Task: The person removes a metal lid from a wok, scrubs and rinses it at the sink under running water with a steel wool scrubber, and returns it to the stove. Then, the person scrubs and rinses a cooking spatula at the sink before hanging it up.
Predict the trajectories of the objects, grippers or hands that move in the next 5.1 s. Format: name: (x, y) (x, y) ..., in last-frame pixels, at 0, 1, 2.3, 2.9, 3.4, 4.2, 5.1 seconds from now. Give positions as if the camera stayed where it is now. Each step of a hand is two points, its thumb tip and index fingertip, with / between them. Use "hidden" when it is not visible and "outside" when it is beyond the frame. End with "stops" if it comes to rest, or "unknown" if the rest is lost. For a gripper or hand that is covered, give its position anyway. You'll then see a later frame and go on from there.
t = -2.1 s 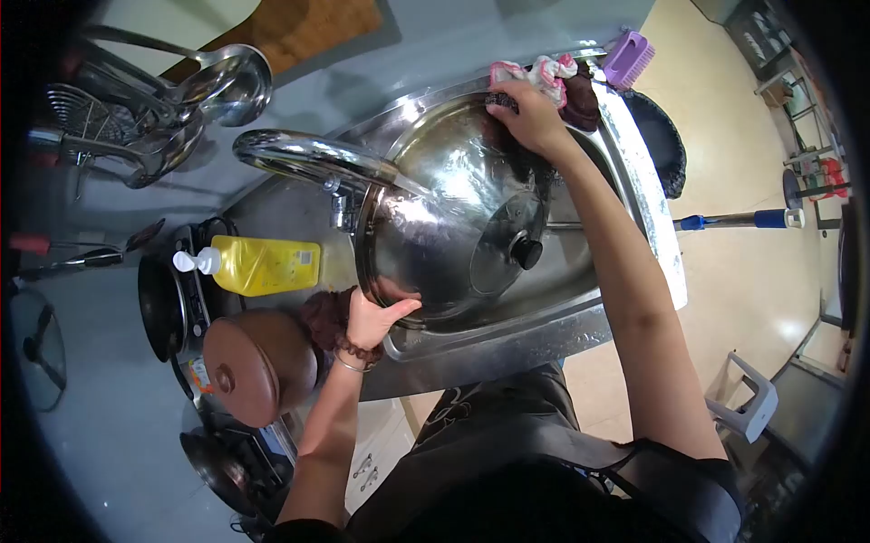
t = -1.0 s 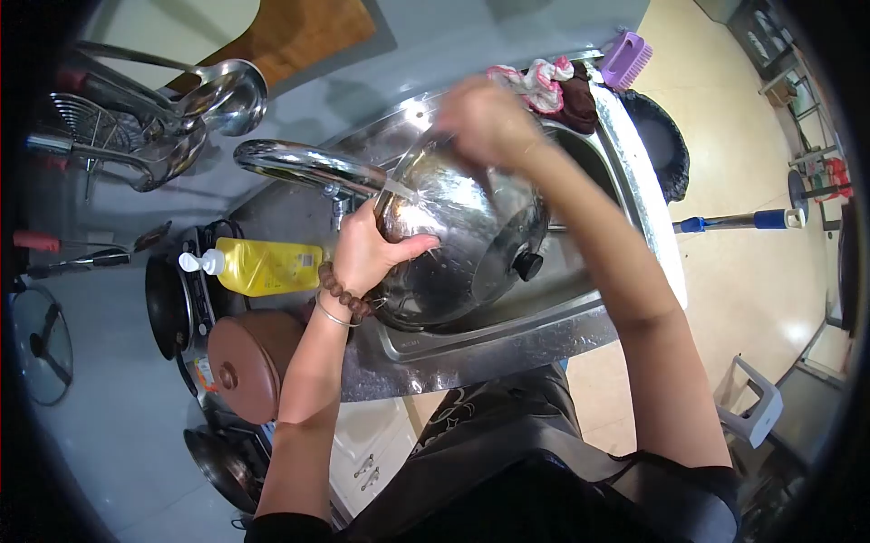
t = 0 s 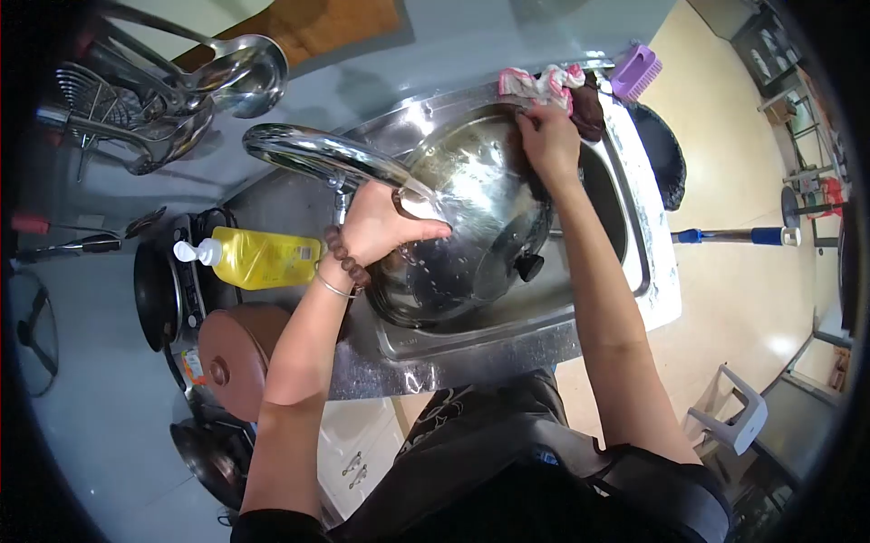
steel wool scrubber: (525, 118) (404, 202) (507, 117) hidden hidden hidden hidden
left hand: (445, 233)/(429, 189) (434, 238)/(404, 190) (432, 225)/(408, 195) (453, 229)/(423, 194) (441, 237)/(408, 192) (439, 237)/(412, 197) (454, 240)/(419, 197)
right hand: (520, 118)/(529, 119) (408, 232)/(400, 219) (491, 121)/(491, 103) (432, 162)/(425, 159) (453, 141)/(448, 136) (448, 132)/(452, 126) (479, 148)/(478, 144)

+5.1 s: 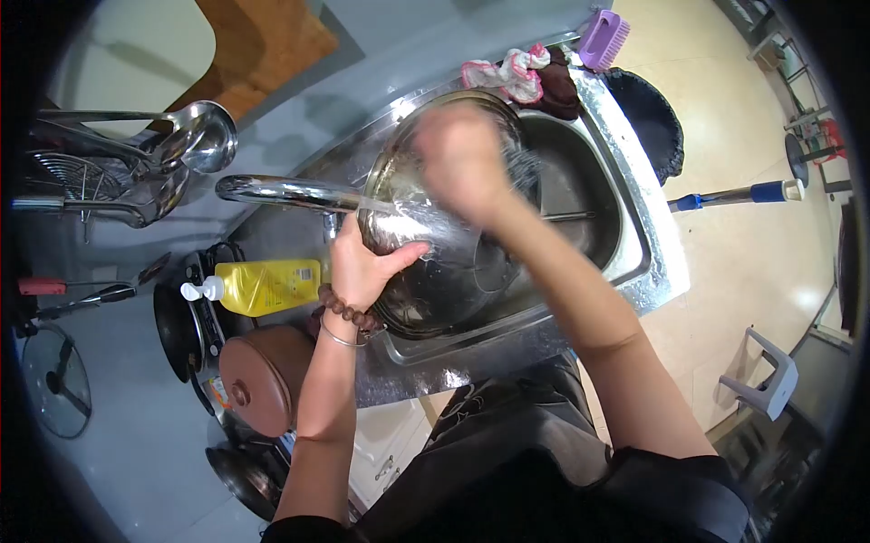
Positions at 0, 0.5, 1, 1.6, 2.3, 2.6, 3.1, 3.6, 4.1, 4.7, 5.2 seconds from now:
large domed metal lid with black knob: (446, 224) (460, 206) (429, 211) (433, 221) (553, 272) (582, 203) (610, 207) (364, 358) outside hidden hidden
chrome faucet lever: hidden hidden hidden hidden (311, 251) (311, 251) (304, 272) (249, 439) hidden hidden hidden
left hand: (423, 248)/(386, 211) (415, 250)/(376, 217) (393, 255)/(363, 231) (397, 258)/(369, 238) (477, 435)/(476, 440) (395, 385)/(364, 335) (327, 257)/(354, 270) (341, 498)/(365, 478) outside unknown
right hand: (436, 153)/(435, 149) (402, 190)/(397, 183) (527, 184)/(520, 190) (503, 148)/(510, 153) (601, 253)/(586, 242) (618, 211)/(607, 213) (674, 207)/(662, 229) (613, 276)/(604, 252) (673, 489)/(696, 425) unknown

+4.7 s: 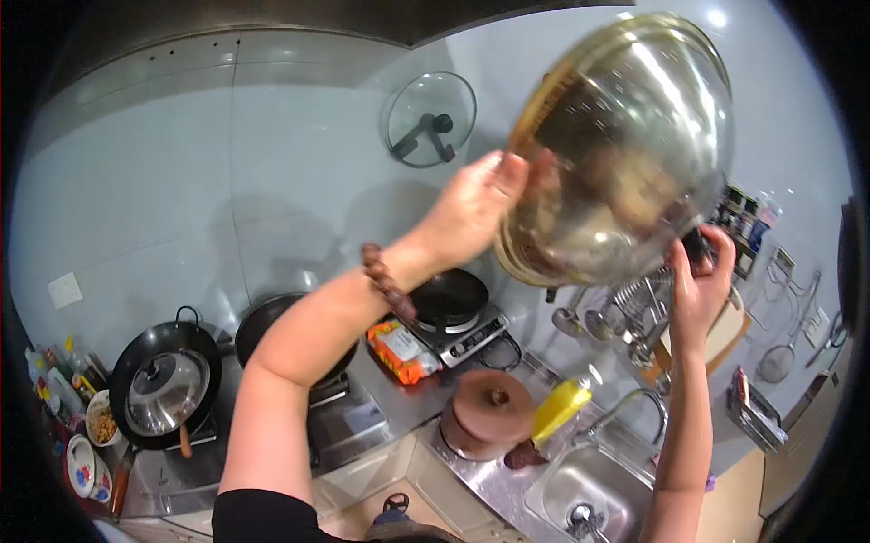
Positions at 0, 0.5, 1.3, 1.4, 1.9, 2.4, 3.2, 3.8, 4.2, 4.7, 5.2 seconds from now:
large domed metal lid with black knob: (618, 152) (440, 103) (426, 248) (421, 265) (455, 239) (442, 270) (434, 283) (420, 293) (416, 287) (457, 314) hidden
honeycomb wok with black handle: (279, 326) (279, 326) (279, 326) (279, 326) (279, 326) (279, 326) (302, 344) (301, 339) (302, 337) (352, 362) (553, 453)
left hand: (518, 166)/(536, 172) (383, 169)/(380, 167) (335, 398)/(330, 378) (320, 471)/(313, 449) outside (251, 438)/(248, 432) (311, 409)/(318, 411) (315, 412)/(314, 415) (315, 406)/(310, 406) (359, 523)/(350, 515) outside
right hand: (679, 248)/(702, 232) (483, 115)/(501, 105) (486, 203)/(485, 189) (475, 219)/(472, 209) (489, 194)/(489, 188) (471, 231)/(471, 226) (466, 253)/(466, 245) (445, 264)/(450, 255) (446, 283)/(455, 263) (552, 496)/(555, 480) outside

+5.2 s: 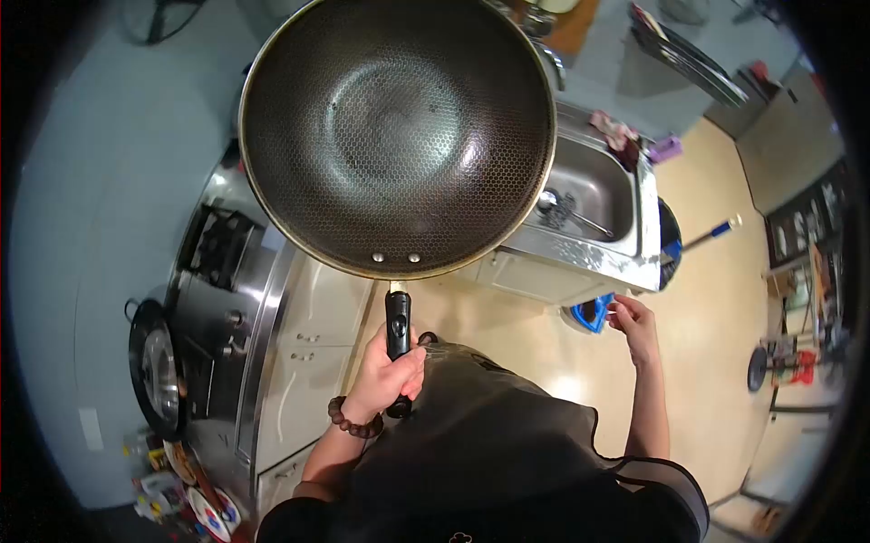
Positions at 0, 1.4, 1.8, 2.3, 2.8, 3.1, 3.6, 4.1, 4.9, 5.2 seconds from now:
large domed metal lid with black knob: hidden (265, 87) (245, 62) (241, 5) (243, 64) (249, 84) (265, 83) stops
honeycomb wok with black handle: (397, 133) (217, 232) (222, 206) (261, 83) (284, 121) (314, 130) (295, 104) stops
smaller steel lid with glass center: (160, 377) (160, 377) (160, 377) (160, 377) (160, 377) (160, 377) (160, 377) (165, 371) (89, 374) (105, 310)
left hand: (422, 352)/(413, 344) (194, 284)/(187, 290) (189, 244)/(191, 241) (238, 94)/(231, 104) (289, 78)/(287, 81) (301, 73)/(305, 76) (222, 195)/(225, 195) (141, 366)/(136, 373) (80, 377)/(76, 363) (109, 308)/(94, 296)
right hand: (618, 305)/(614, 297) (249, 76)/(253, 62) (251, 25)/(255, 23) outside (241, 28)/(242, 24) (242, 54)/(241, 48) (256, 54)/(257, 44) (187, 102)/(175, 95) (134, 320)/(125, 310) (134, 292)/(138, 283)

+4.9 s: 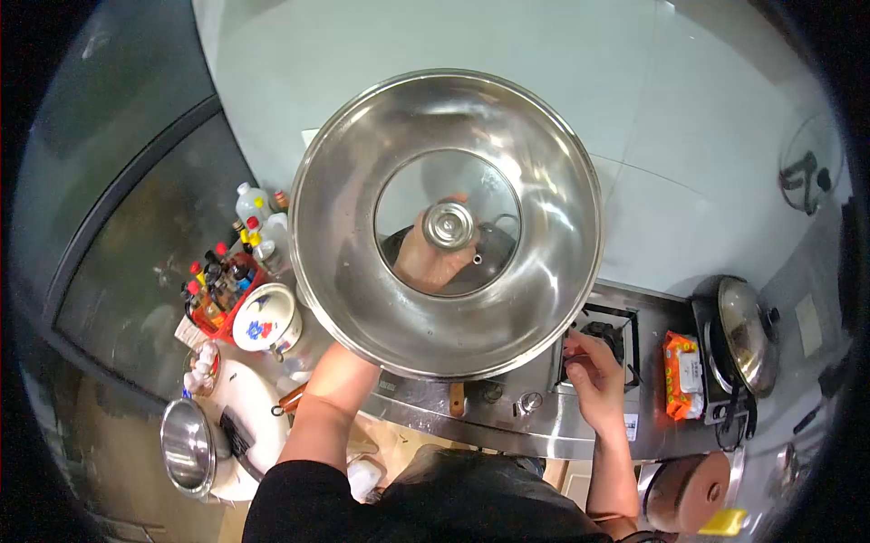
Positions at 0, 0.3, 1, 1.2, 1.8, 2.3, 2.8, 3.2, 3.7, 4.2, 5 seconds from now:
large domed metal lid with black knob: (746, 334) (746, 334) (746, 334) (746, 334) (743, 333) (759, 329) (774, 332) (746, 342) (745, 333) stops
smaller steel lid with glass center: (446, 224) (558, 268) (747, 444) (704, 402) (678, 314) (678, 305) (749, 327) hidden hidden hidden hidden
spatula with wooden handle: (457, 396) (457, 396) (457, 396) (457, 396) (457, 396) (457, 396) (457, 396) (457, 396) (457, 396) (525, 331) outside
left hand: (439, 207)/(461, 197) (575, 301)/(589, 264) (708, 432)/(716, 421) (661, 400)/(665, 390) (642, 332)/(644, 328) (651, 310)/(652, 307) (745, 320)/(745, 325) (738, 334)/(737, 329) (563, 392)/(557, 373) (492, 374)/(490, 351) outside
right hand: (567, 366)/(575, 334) (618, 394)/(615, 368) (717, 532)/(722, 520) (746, 506)/(752, 493) (769, 302)/(773, 299) (791, 307)/(792, 309) (804, 308)/(804, 309) (780, 311)/(781, 311) (766, 305)/(778, 301) (754, 517)/(762, 505) outside

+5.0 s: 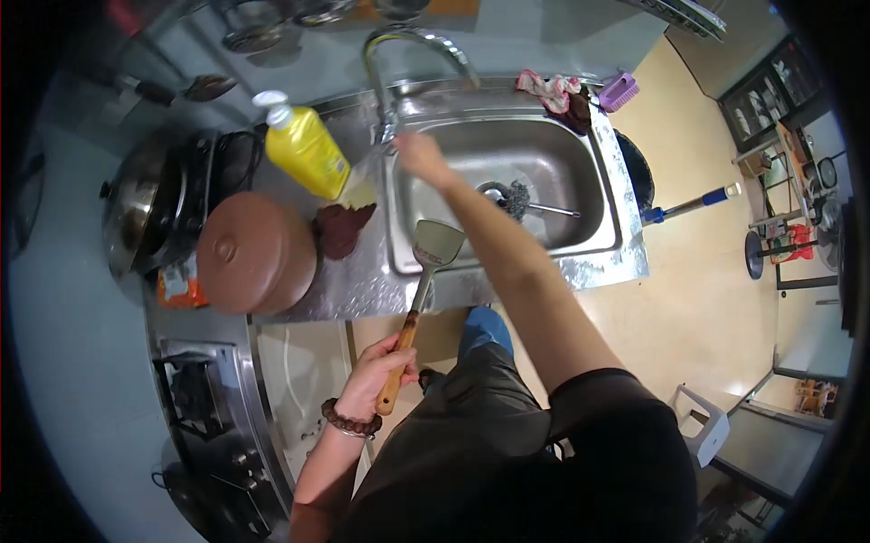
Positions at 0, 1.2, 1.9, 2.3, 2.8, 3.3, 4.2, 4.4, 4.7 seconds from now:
steel wool scrubber: (514, 200) (514, 200) (514, 200) (514, 200) (514, 200) (514, 200) (465, 195) (462, 176) (473, 172)
spatula with wooden handle: (415, 310) (413, 236) (412, 235) (412, 238) (421, 234) (418, 238) (458, 217) stops
long-handled scouring brush: (544, 208) (533, 157) (586, 89) (663, 46) (595, 111) (548, 152) (518, 185) stops
left hand: (411, 351)/(415, 342) (412, 249)/(414, 250) (410, 248)/(411, 262) (407, 245)/(410, 253) (417, 247)/(419, 255) (415, 248)/(417, 256) (451, 223)/(458, 225) (456, 226)/(463, 229) (460, 226)/(465, 229)
right hand: (395, 146)/(400, 145) (552, 194)/(556, 195) (598, 160)/(577, 144) (609, 82)/(618, 96) (609, 138)/(590, 125) (563, 186)/(552, 183) (468, 202)/(464, 188) (464, 190)/(464, 177) (476, 182)/(477, 175)

